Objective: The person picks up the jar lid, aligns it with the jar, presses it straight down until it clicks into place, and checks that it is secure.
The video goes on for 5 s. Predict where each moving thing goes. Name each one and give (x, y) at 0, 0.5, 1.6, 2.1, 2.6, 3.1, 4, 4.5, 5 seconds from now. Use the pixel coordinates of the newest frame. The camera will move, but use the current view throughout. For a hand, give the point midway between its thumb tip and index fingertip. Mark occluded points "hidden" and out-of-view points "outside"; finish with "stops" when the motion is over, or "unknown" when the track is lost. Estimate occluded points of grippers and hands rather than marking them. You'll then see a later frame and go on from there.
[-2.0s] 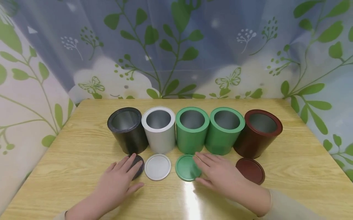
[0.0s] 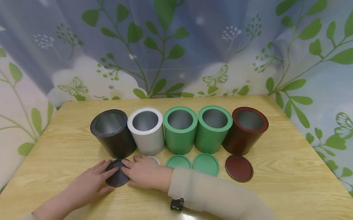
black round lid: (118, 172) (118, 172) (117, 172) (115, 170) (111, 166) (107, 163) (105, 153) (107, 148) (107, 141)
left hand: (120, 175) (120, 176) (121, 178) (119, 176) (115, 173) (110, 170) (109, 161) (110, 156) (110, 149)
right hand: (128, 173) (127, 173) (127, 172) (125, 169) (122, 166) (119, 163) (117, 154) (118, 149) (118, 144)

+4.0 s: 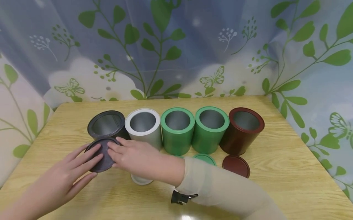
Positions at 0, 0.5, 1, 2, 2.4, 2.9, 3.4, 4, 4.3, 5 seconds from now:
black round lid: (102, 155) (104, 149) (104, 142) (107, 131) (107, 128) (109, 126) stops
left hand: (106, 163) (107, 157) (107, 150) (110, 138) (111, 135) (110, 132) (110, 132) (111, 126) stops
right hand: (115, 155) (115, 150) (115, 145) (116, 132) unknown

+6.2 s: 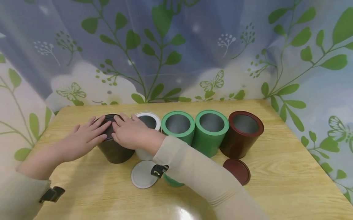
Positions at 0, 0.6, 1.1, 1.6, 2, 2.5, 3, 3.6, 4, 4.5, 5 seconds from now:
left hand: (112, 128) (108, 127) (109, 127) (108, 126) (110, 130) (119, 146) (133, 161) (142, 170) (145, 174) stops
right hand: (115, 129) (115, 128) (116, 128) (116, 131) (119, 137) (128, 150) (145, 164) (154, 170) stops

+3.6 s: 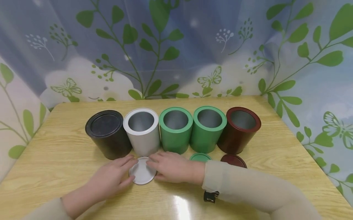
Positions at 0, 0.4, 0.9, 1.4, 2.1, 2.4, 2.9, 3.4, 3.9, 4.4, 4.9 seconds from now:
white round lid: (143, 170) (142, 171) (143, 170) (144, 169) (144, 165) (144, 163) (143, 161) (143, 158) (143, 156) (142, 153) (142, 150)
left hand: (139, 166) (143, 170) (144, 173) (144, 172) (145, 168) (144, 167) (143, 165) (144, 163) (143, 160) (144, 158) (143, 155)
right hand: (152, 166) (151, 168) (150, 170) (150, 169) (151, 166) (151, 164) (151, 162) (151, 160) (151, 158) (151, 155) (152, 152)

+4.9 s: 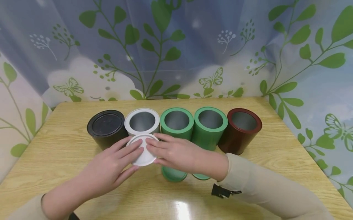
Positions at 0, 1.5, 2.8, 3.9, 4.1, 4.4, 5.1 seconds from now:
white round lid: (143, 150) (144, 135) (144, 128) (143, 123) stops
left hand: (144, 155) (144, 141) (144, 134) (143, 129) (143, 128) stops
right hand: (153, 152) (153, 138) (151, 131) (150, 126) stops

